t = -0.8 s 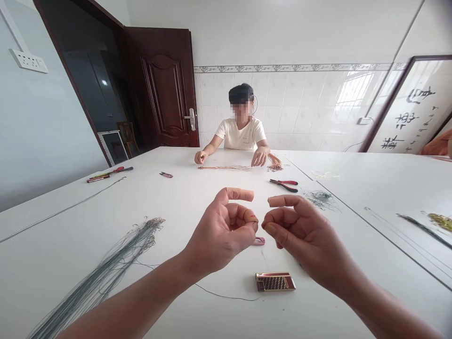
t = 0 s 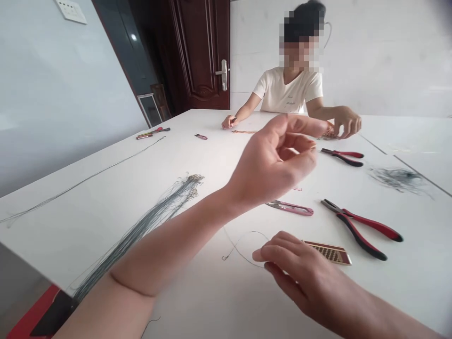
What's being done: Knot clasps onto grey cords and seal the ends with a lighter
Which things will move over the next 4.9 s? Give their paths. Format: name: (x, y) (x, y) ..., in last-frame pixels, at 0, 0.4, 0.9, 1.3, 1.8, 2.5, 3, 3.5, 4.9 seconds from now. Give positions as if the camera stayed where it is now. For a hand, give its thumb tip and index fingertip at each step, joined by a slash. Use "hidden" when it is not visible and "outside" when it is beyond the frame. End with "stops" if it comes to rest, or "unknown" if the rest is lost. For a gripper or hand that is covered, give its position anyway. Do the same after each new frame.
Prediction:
thin grey cord with clasp: (247, 261) (247, 261) (255, 238) (255, 238) (217, 236) (243, 246) (257, 247) (263, 247) (342, 296)
left hand: (320, 151)/(330, 136) (314, 149)/(323, 136) (311, 143)/(314, 134) (319, 154)/(324, 145) (310, 153)/(315, 141) (313, 158)/(321, 141) (323, 162)/(339, 136) (327, 167)/(316, 135) (328, 247)/(305, 214)
right hand: (276, 261)/(253, 260) (228, 256)/(215, 257) (220, 266)/(221, 261) (221, 270)/(227, 270) (248, 250)/(229, 249) (323, 160)/(330, 150) (328, 160)/(336, 150) (340, 168)/(342, 149) (327, 250)/(305, 252)

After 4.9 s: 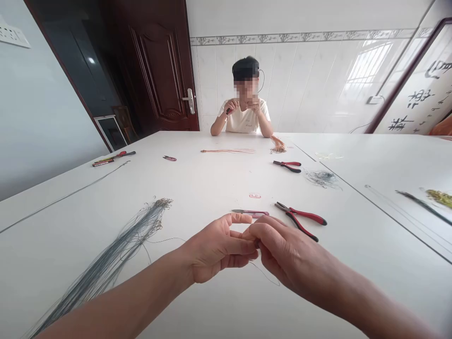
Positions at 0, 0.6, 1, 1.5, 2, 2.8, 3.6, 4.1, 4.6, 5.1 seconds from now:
thin grey cord with clasp: (265, 275) (247, 257) (250, 258) (250, 264) (252, 267) (240, 264) (248, 266) (253, 267) (246, 264) (258, 270)
left hand: (265, 243)/(256, 221) (255, 231)/(251, 218) (258, 236)/(253, 215) (254, 233)/(246, 212) (252, 235)/(246, 214) (255, 233)/(243, 216) (253, 241)/(248, 222) (252, 239)/(249, 217) (251, 234)/(244, 215) (247, 242)/(255, 222)
right hand: (269, 246)/(253, 251) (264, 234)/(263, 227) (265, 233)/(267, 224) (262, 236)/(261, 228) (261, 239)/(262, 236) (262, 249)/(245, 248) (258, 248)/(250, 238) (260, 231)/(259, 229) (261, 243)/(255, 237) (253, 242)/(255, 237)

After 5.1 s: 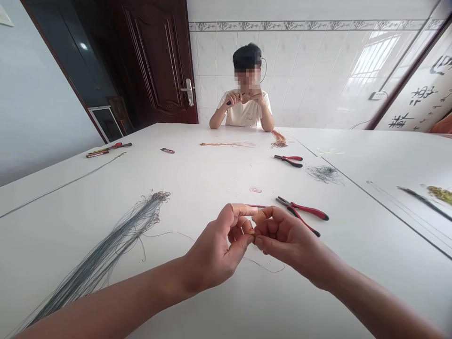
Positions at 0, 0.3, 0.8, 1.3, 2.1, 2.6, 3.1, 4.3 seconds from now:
left hand: (249, 236)/(258, 215) (249, 240)/(263, 225) (249, 237)/(259, 218) (247, 233)/(254, 211) (246, 240)/(247, 213) (245, 239)/(245, 213) (247, 236)/(245, 215) (246, 228)/(241, 210)
right hand: (255, 237)/(257, 231) (254, 236)/(256, 231) (257, 226)/(258, 228) (253, 229)/(255, 231) (249, 236)/(250, 240) (250, 235)/(249, 240) (252, 236)/(251, 239) (255, 231)/(253, 231)

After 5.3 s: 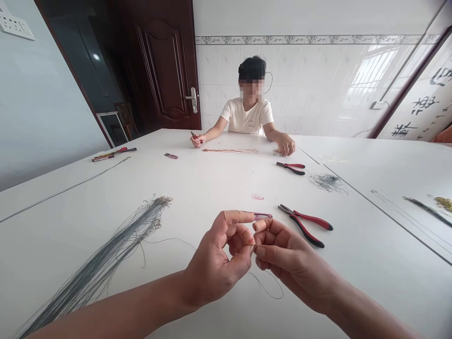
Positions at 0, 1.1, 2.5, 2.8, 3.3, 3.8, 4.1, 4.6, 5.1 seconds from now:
left hand: (250, 247)/(254, 223) (250, 246)/(246, 220) (254, 256)/(251, 229) (250, 254)/(248, 226) (253, 252)/(249, 225) (251, 251)/(246, 222) (250, 249)/(246, 222) (255, 244)/(248, 222) (248, 247)/(245, 223)
right hand: (255, 248)/(257, 234) (256, 250)/(258, 241) (266, 256)/(258, 240) (265, 247)/(262, 229) (261, 251)/(260, 237) (261, 246)/(261, 237) (259, 247)/(260, 237) (258, 242)/(261, 229) (277, 219)/(273, 218)

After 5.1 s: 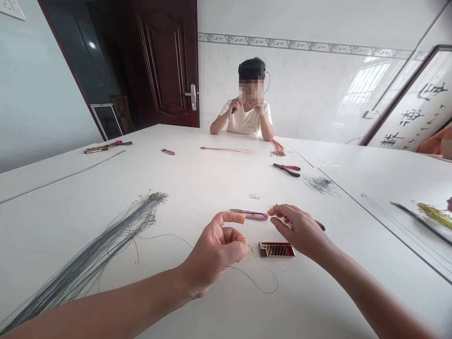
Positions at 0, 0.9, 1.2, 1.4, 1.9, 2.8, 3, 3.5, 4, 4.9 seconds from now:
thin grey cord with clasp: (250, 278) (247, 279) (248, 277) (248, 278) (247, 277) (251, 276) (251, 278) (256, 284) (257, 290) (259, 291)
red and gold lighter: (277, 250) (272, 229) (277, 234) (277, 239) (273, 240) (272, 248) (270, 252) (267, 256) stops
left hand: (245, 243)/(242, 220) (247, 239)/(241, 216) (247, 238)/(241, 217) (247, 238)/(242, 217) (247, 239)/(242, 218) (250, 244)/(247, 226) (251, 245)/(251, 227) (254, 251)/(265, 224) stops
right hand: (273, 217)/(269, 217) (275, 239)/(261, 232) (277, 231)/(257, 219) (271, 222)/(254, 220) (271, 212)/(251, 216) (268, 222)/(253, 230) (266, 226)/(252, 233) (263, 229)/(249, 231) (265, 231)/(250, 232) (263, 236)/(249, 234)

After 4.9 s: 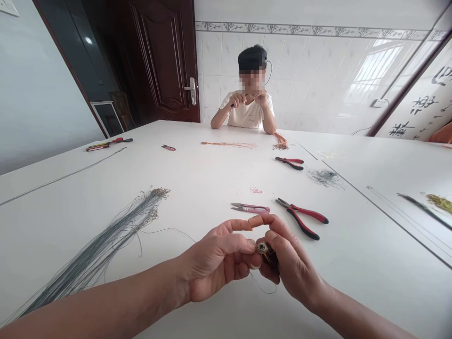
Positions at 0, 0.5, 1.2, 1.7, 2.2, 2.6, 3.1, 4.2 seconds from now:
thin grey cord with clasp: (259, 285) (259, 287) (258, 288) (257, 288) (251, 274) (249, 273) (252, 275) (252, 275)
red and gold lighter: (268, 254) (269, 256) (268, 257) (271, 251) (262, 233) (252, 231) stops
left hand: (256, 248)/(266, 221) (256, 247)/(266, 220) (256, 250)/(266, 221) (254, 244)/(258, 222) (253, 240)/(247, 216) (250, 236)/(243, 211) stops
right hand: (264, 231)/(249, 229) (265, 230)/(247, 228) (265, 232)/(247, 228) (275, 215)/(255, 220) (255, 233)/(249, 220) (258, 232)/(257, 227) (255, 233)/(256, 230) (256, 234)/(254, 229)

